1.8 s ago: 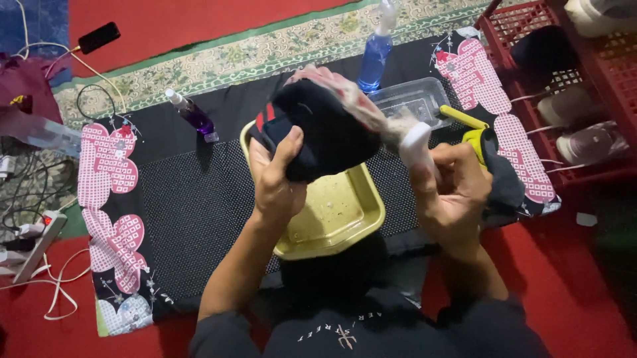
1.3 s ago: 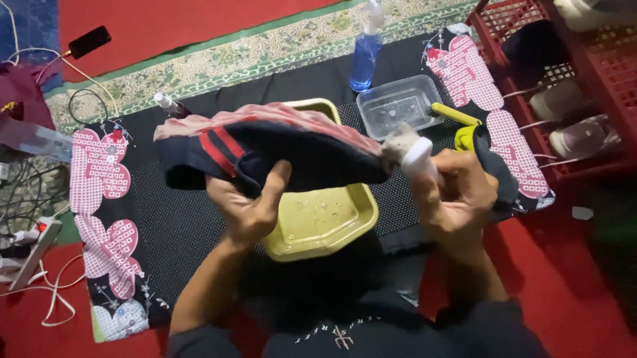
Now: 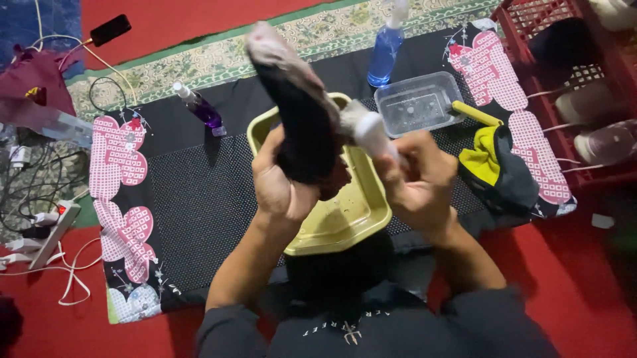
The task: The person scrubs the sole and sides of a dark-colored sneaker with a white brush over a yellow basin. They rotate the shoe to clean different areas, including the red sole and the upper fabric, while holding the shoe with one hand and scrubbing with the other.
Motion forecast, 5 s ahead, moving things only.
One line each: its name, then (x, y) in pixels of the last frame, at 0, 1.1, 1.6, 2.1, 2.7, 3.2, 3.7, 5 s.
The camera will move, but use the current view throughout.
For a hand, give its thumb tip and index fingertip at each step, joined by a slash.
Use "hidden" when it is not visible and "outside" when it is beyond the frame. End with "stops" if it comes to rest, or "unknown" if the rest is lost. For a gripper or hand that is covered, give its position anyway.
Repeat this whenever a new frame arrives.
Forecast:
navy sneaker with red sole: (304, 114) (309, 118) (297, 113) (306, 109) (338, 88) (348, 103) (354, 92) (314, 108)
white scrub brush: (373, 137) (368, 109) (357, 131) (390, 124) (444, 117) (437, 149) (483, 134) (448, 114)
left hand: (293, 124)/(304, 120) (292, 119)/(319, 146) (297, 120)/(312, 142) (287, 113)/(304, 111) (306, 127)/(310, 102) (351, 177)/(336, 121) (343, 152)/(339, 125) (287, 134)/(303, 103)
right hand: (382, 157)/(387, 156) (374, 127)/(377, 142) (364, 150)/(370, 160) (399, 136)/(403, 148) (463, 126)/(461, 136) (421, 154)/(451, 134) (460, 137)/(488, 114) (442, 129)/(476, 115)

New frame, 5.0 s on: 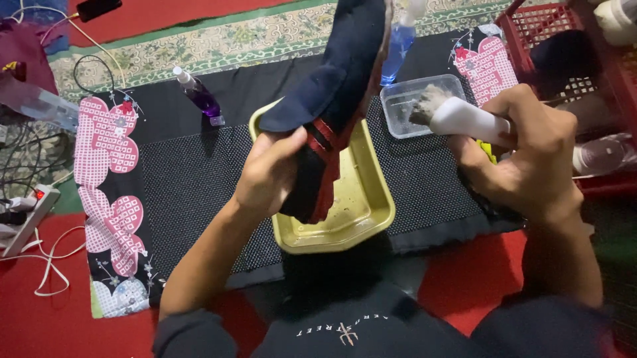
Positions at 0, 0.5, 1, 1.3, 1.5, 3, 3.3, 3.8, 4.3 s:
navy sneaker with red sole: (330, 104) (339, 112) (339, 134) (335, 140) (335, 141) (320, 141) (317, 140) (313, 134) (305, 131)
white scrub brush: (466, 119) (459, 117) (429, 132) (419, 130) (419, 110) (354, 137) (341, 166) (345, 145) (326, 169)
left hand: (302, 131)/(318, 99) (334, 158)/(329, 119) (325, 139)/(339, 116) (325, 128)/(339, 114) (326, 130)/(338, 115) (315, 120)/(329, 118) (312, 119)/(325, 117) (308, 120)/(316, 112) (300, 113)/(309, 105)
right hand: (459, 135)/(494, 123) (450, 134)/(488, 124) (434, 138)/(464, 127) (423, 92)/(468, 104) (423, 67)/(467, 74) (356, 111)/(386, 102) (347, 127)/(374, 133) (343, 128)/(377, 105) (324, 121)/(351, 120)

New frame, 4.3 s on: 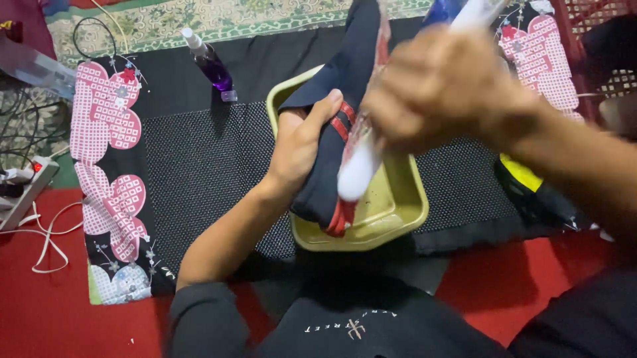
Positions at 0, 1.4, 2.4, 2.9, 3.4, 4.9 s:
navy sneaker with red sole: (340, 114) (312, 107) (352, 130) (362, 134) (366, 140) (337, 119)
white scrub brush: (364, 161) (354, 169) (377, 181) (426, 109) (459, 68) (387, 143)
left hand: (338, 92)/(347, 83) (304, 83)/(313, 97) (347, 110)/(358, 101) (359, 117)/(365, 121) (365, 123)/(374, 102) (334, 92)/(337, 98)
right hand: (368, 103)/(401, 104) (342, 121)/(401, 116) (382, 129)/(422, 125) (439, 107)/(483, 67) (467, 26)/(518, 35) (399, 100)/(435, 106)

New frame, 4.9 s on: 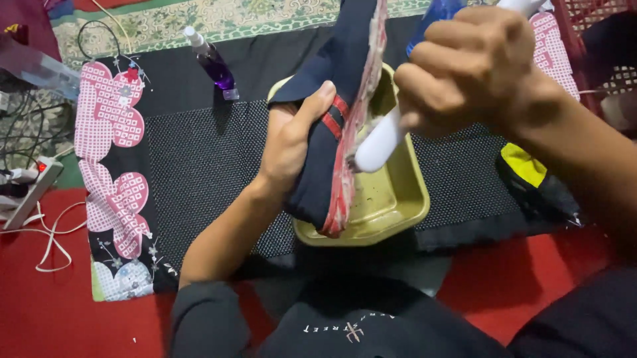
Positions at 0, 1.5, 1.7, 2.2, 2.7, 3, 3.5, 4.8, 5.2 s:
navy sneaker with red sole: (336, 111) (308, 102) (304, 98) (318, 104) (347, 118) (350, 124) (349, 128) (327, 106) (341, 95)
white scrub brush: (386, 135) (349, 206) (354, 192) (361, 224) (391, 142) (394, 149) (417, 103) (440, 175) (409, 195)
left hand: (333, 84)/(336, 90) (295, 73)/(305, 81) (289, 74)/(302, 79) (305, 81)/(311, 76) (338, 96)/(344, 94) (346, 101)/(352, 73) (348, 99)/(359, 79) (312, 59)/(343, 78) (330, 50)/(314, 65)
right hand: (398, 92)/(435, 97) (345, 166)/(390, 165) (354, 149)/(401, 166) (355, 184)/(401, 182) (407, 85)/(453, 100) (400, 134)/(456, 102) (450, 61)/(495, 67) (466, 188)/(453, 174) (420, 219)/(422, 211)

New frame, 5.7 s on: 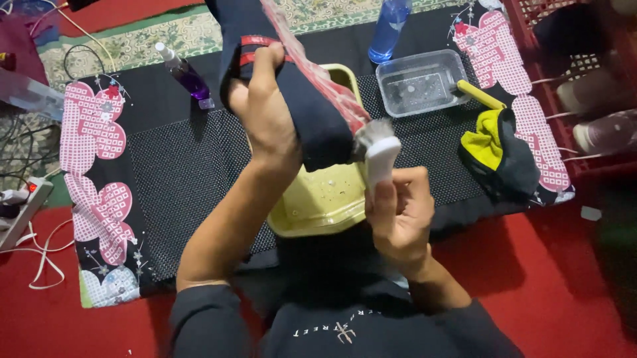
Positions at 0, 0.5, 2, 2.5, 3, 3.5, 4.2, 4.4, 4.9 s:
navy sneaker with red sole: (297, 85) (314, 95) (332, 158) (330, 158) (323, 143) (331, 128) (333, 116) (326, 110) (323, 128)
white scrub brush: (380, 159) (474, 177) (461, 158) (456, 160) (421, 155) (410, 116) (394, 108) (378, 155) (389, 138)
left hand: (272, 50)/(264, 55) (305, 67)/(313, 81) (343, 149)/(337, 152) (367, 186)/(356, 196) (321, 125)/(344, 128) (344, 110)/(359, 117) (352, 95)/(363, 111) (356, 97)/(352, 124) (345, 116)/(357, 132)
right hand: (379, 187)/(381, 189) (459, 187)/(459, 161) (463, 168)/(447, 171) (462, 163)/(445, 172) (447, 131)/(458, 131) (404, 49)/(480, 56) (371, 52)/(426, 46) (357, 87)/(398, 87) (383, 85)/(406, 64)

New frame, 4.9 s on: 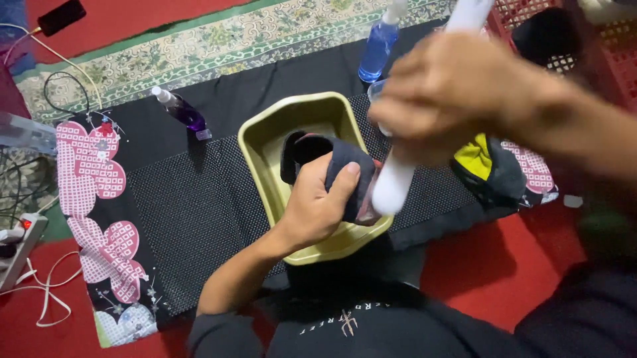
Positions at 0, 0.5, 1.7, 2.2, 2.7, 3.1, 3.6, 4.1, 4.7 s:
navy sneaker with red sole: (333, 174) (330, 174) (319, 168) (323, 177) (324, 186) (323, 192) (317, 202) (308, 201) (300, 202)
white scrub brush: (396, 179) (399, 160) (378, 211) (398, 188) (392, 205) (368, 218) (358, 180) (356, 164) (356, 154)
left hand: (355, 164)/(365, 174) (340, 148)/(354, 159) (331, 149)/(338, 170) (350, 177)/(363, 183) (321, 202)/(296, 231) (315, 245)/(300, 260) (305, 263)/(288, 274) (293, 251)/(269, 266) (272, 254)/(256, 267)
right hand: (387, 130)/(408, 111) (381, 111)/(440, 107) (356, 143)/(413, 140) (381, 123)/(428, 117) (395, 164)/(422, 149) (362, 178)/(377, 176) (359, 152)/(377, 149) (366, 143)/(381, 136) (366, 128)/(385, 131)

